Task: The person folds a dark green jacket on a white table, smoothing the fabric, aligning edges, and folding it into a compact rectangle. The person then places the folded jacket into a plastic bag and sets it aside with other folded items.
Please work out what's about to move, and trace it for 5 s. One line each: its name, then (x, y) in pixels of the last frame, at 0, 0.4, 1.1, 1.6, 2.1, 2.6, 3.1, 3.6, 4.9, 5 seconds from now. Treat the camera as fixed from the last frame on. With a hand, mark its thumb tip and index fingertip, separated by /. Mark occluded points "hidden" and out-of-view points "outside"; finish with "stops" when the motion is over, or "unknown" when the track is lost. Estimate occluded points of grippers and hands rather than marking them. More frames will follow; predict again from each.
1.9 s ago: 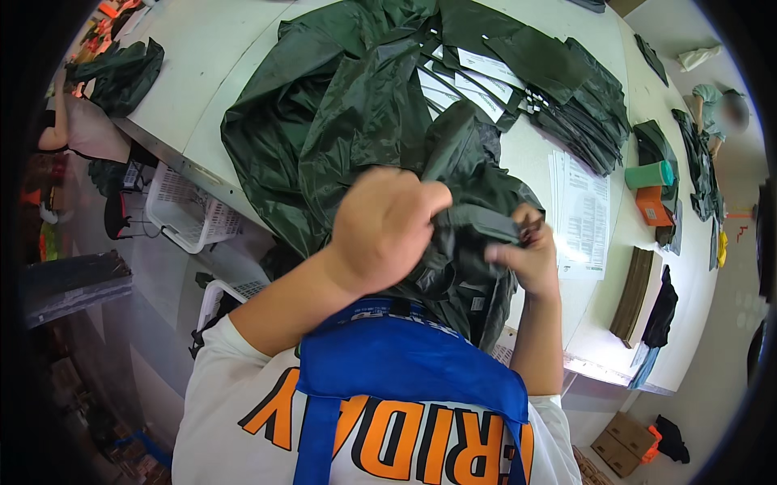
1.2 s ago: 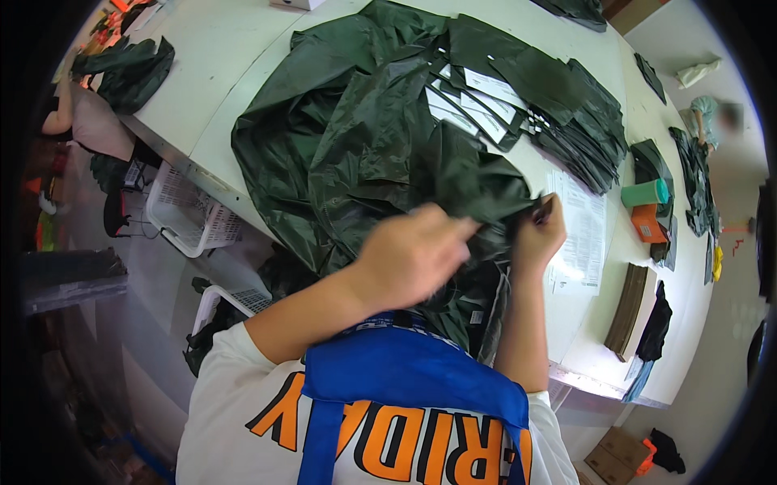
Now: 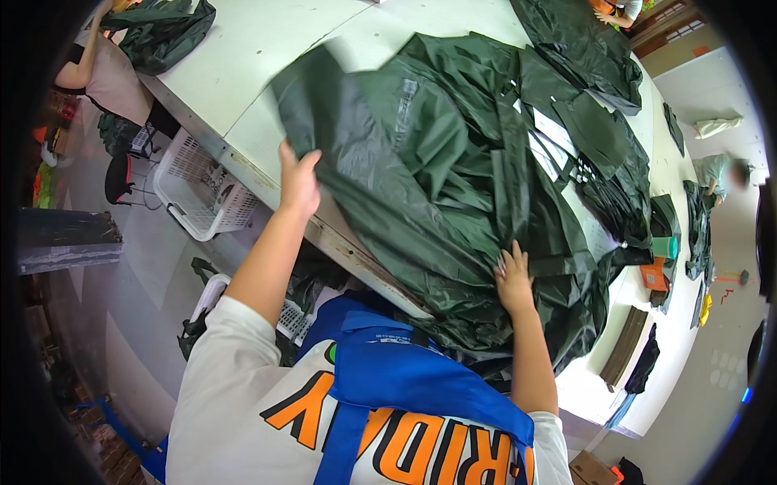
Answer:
dark green jacket: (449, 200) (443, 198) (423, 194) (444, 195) (462, 174) (478, 175) (495, 169) (500, 159) (460, 217) (457, 217)
small thread snips: (501, 264) (514, 247) (403, 287) (544, 143) (579, 136) (629, 235) (640, 226) (643, 161) (555, 206) (561, 203)
left hand: (317, 154)/(297, 128) (340, 172)/(344, 133) (290, 221)/(263, 207) (381, 117)/(364, 100) (341, 164)/(353, 140) (433, 85)/(429, 73) (468, 73)/(475, 78) (553, 192)/(549, 149) (452, 233)/(448, 192) (422, 234)/(411, 186)
right hand: (496, 272)/(504, 252) (511, 247)/(513, 232) (409, 284)/(397, 270) (528, 144)/(529, 132) (565, 125)/(559, 118) (633, 224)/(628, 209) (645, 208)/(643, 188) (643, 144)/(618, 116) (547, 215)/(546, 203) (553, 213)/(553, 201)

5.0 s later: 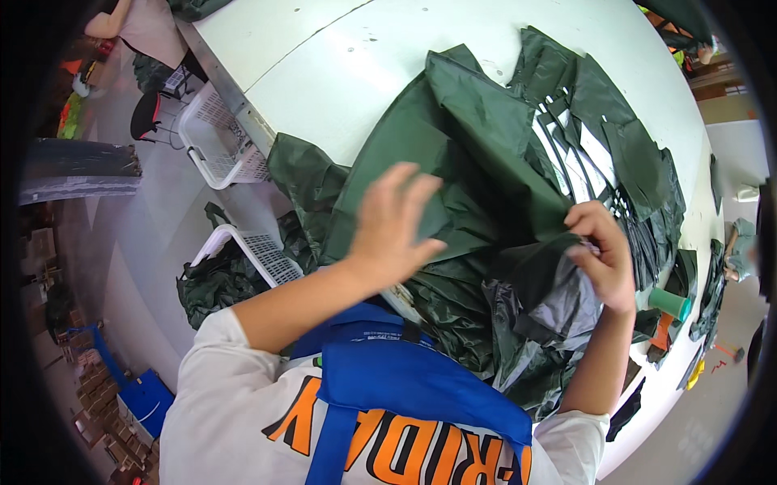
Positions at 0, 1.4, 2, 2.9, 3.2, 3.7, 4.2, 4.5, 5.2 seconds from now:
dark green jacket: (467, 230) (476, 224) (493, 230) (488, 217) (477, 213) (476, 219) (490, 224) (491, 216) (500, 222)
small thread snips: (589, 246) (692, 218) (673, 210) (656, 213) (643, 212) (627, 213) (630, 211) (542, 234) (547, 249)
left hand: (427, 237)/(423, 184) (273, 86)/(278, 78) (450, 207)/(472, 183) (434, 229)/(428, 210) (441, 225)/(433, 215) (448, 216)/(442, 203) (465, 212)/(463, 207) (500, 237)/(500, 232) (511, 262)/(517, 254)
right hand: (576, 255)/(581, 241) (676, 218)/(674, 213) (660, 211)/(657, 204) (637, 215)/(634, 209) (625, 215)/(622, 208) (607, 217)/(605, 210) (602, 223)/(596, 217) (527, 247)/(537, 236) (533, 254)/(543, 243)

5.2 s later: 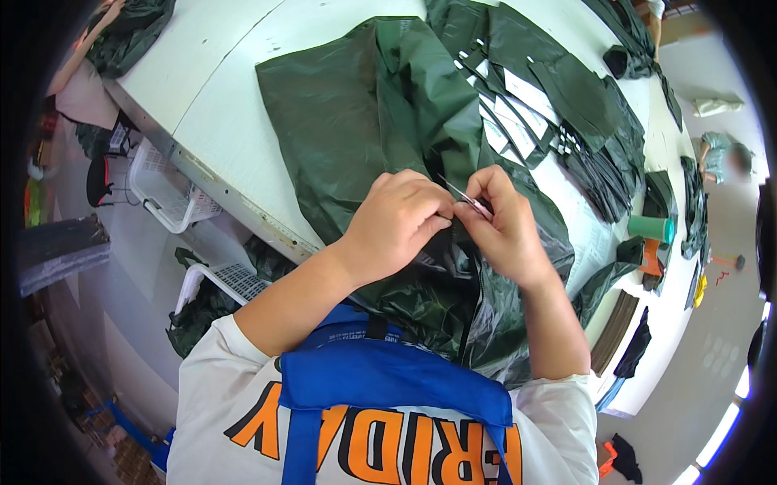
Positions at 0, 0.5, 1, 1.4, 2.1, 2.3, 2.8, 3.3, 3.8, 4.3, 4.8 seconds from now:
dark green jacket: (419, 188) (464, 202) (497, 233) (483, 242) (462, 221) (468, 229) (483, 212) (487, 200) (474, 201) (501, 215) (462, 207)
small thread snips: (469, 201) (488, 218) (593, 226) (596, 223) (596, 223) (596, 223) (596, 223) (596, 223) (573, 226) (582, 263) (590, 307)
left hand: (442, 225)/(445, 215) (447, 238)/(443, 227) (420, 155)/(411, 170) (250, 42)/(284, 37) (296, 30)/(308, 40) (288, 27)/(300, 38) (219, 32)/(230, 39) (229, 47)/(236, 55) (461, 204)/(447, 163) (574, 224)/(579, 192) (495, 252)/(497, 244)
right hand: (465, 212)/(473, 197) (462, 223)/(477, 213) (589, 245)/(613, 247) (618, 331)/(619, 329) (539, 324)/(565, 316) (553, 307)/(575, 296) (601, 248)/(608, 245) (593, 282)/(592, 267) (586, 226)/(588, 223) (566, 240)/(574, 224) (582, 313)/(585, 307)

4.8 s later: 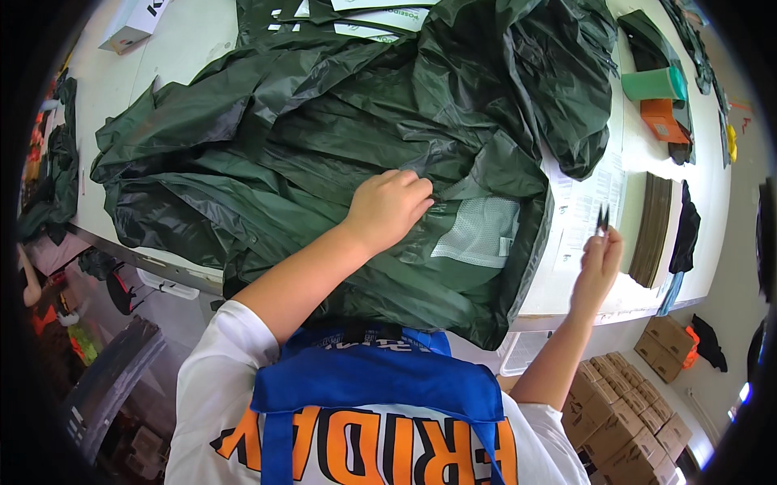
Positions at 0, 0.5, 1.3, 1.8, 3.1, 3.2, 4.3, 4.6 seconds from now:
dark green jacket: (352, 176) (357, 175) (364, 177) (365, 185) (372, 207) (371, 204) (342, 197) (316, 199)
small thread snips: (602, 222) (506, 217) (484, 227) (553, 265) (618, 214) (619, 214) (627, 287) (622, 215)
left hand: (426, 206)/(422, 197) (420, 252)/(427, 255) (426, 233)/(441, 213) (406, 217)/(438, 207) (423, 222)/(430, 167) (434, 221)/(438, 189) (377, 290)/(388, 290) (178, 215)/(172, 204)
right hand: (592, 237)/(595, 226) (490, 218)/(496, 208) (479, 223)/(486, 215) (524, 259)/(545, 225) (601, 224)/(600, 222) (602, 225)/(601, 223) (608, 278)/(610, 288) (602, 227)/(601, 224)

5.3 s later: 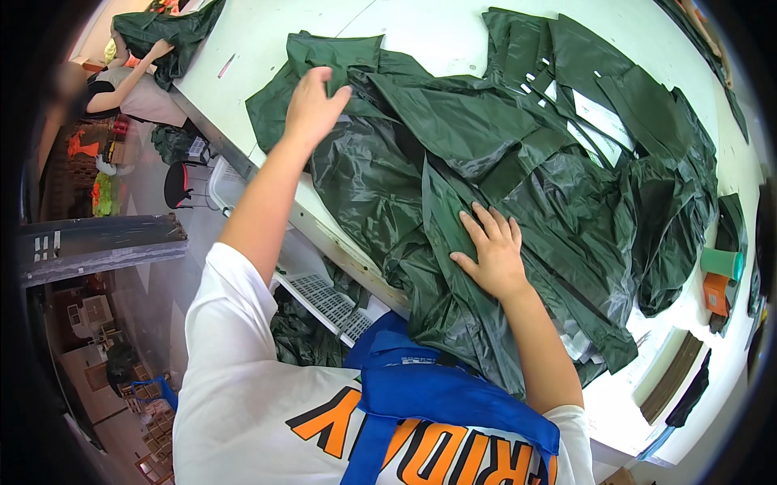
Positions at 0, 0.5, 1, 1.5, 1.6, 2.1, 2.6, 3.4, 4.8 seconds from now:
dark green jacket: (474, 200) (484, 208) (505, 253) (535, 293) (524, 276) (500, 261) (494, 265) (477, 243) (472, 255)
left hand: (353, 92)/(338, 83) (328, 68)/(324, 77) (332, 134)/(338, 130) (330, 75)/(321, 86) (259, 4)/(267, 2) outside (486, 254)/(506, 232) (495, 289)/(493, 281) (422, 239)/(420, 232)
right hand: (460, 256)/(469, 216) (489, 264)/(478, 237) (339, 196)/(357, 193) (417, 206)/(415, 213) (471, 232)/(462, 236) (573, 366)/(564, 371) (557, 350)/(568, 343) (550, 339)/(556, 340) (500, 298)/(509, 294)

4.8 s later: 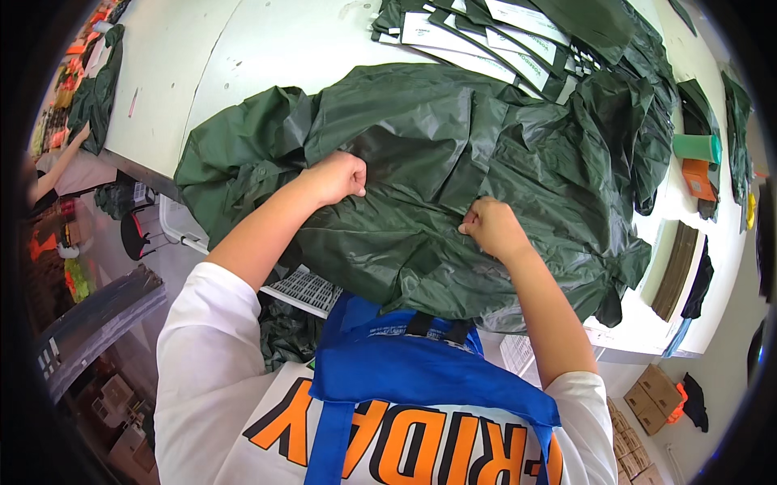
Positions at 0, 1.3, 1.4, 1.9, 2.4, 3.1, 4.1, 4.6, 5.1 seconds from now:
dark green jacket: (419, 194) (344, 218) (336, 221) (310, 253) (291, 260) (283, 244) (315, 227) (424, 195) (466, 197)
left hand: (361, 194)/(357, 187) (255, 223)/(257, 221) (254, 227)/(256, 227) (272, 261)/(262, 265) (268, 283)/(261, 279) (281, 286)/(263, 262) (304, 309)/(243, 245) (263, 265)/(229, 231) (219, 234)/(218, 226)
right hand: (463, 230)/(471, 223) (306, 290)/(282, 283) (300, 285)/(278, 282) (298, 294)/(283, 291) (300, 308)/(284, 308) (308, 319)/(272, 317) (478, 183)/(482, 185) (607, 227)/(612, 219) (573, 326)/(571, 327)

